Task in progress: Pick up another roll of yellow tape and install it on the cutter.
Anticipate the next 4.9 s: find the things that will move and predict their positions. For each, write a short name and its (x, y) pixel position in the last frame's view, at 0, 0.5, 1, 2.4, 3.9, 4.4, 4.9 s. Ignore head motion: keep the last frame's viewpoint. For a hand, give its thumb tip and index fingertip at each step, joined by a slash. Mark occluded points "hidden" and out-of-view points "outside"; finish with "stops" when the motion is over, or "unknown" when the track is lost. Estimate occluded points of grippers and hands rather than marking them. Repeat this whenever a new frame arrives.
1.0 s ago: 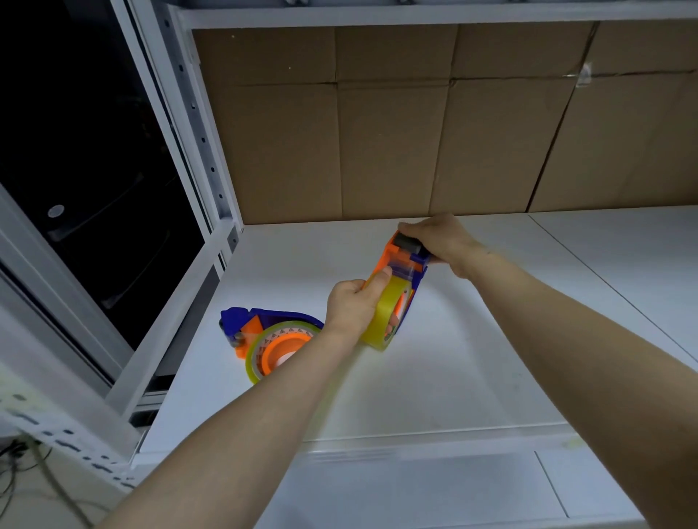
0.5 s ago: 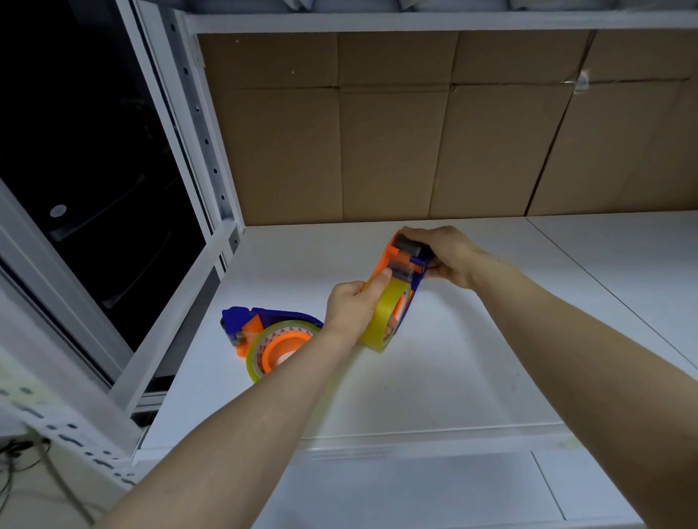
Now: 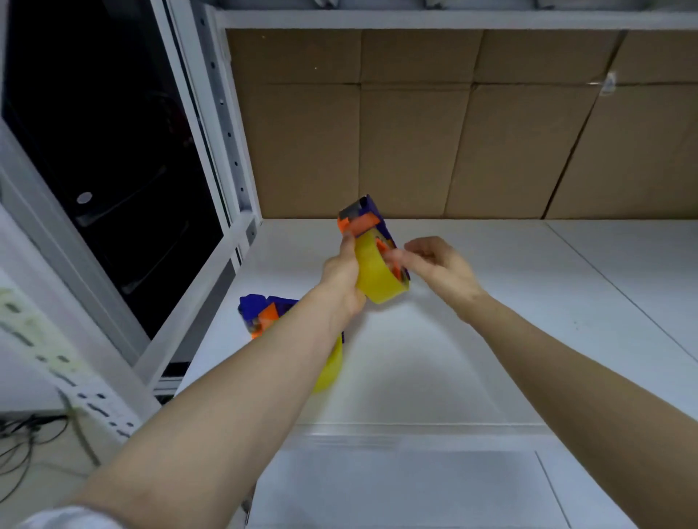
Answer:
blue and orange tape cutter with yellow tape: (376, 256) (333, 237) (327, 261) (427, 267) outside outside outside
blue and orange tape cutter with yellow tape: (286, 327) (286, 327) (286, 327) (366, 281) outside outside outside
left hand: (355, 223)/(378, 247) (313, 206)/(340, 225) (275, 250)/(279, 257) (392, 316)/(393, 287) outside outside outside
right hand: (392, 251)/(402, 248) (339, 286)/(345, 267) (340, 294)/(332, 271) (421, 307)/(432, 278) outside outside outside

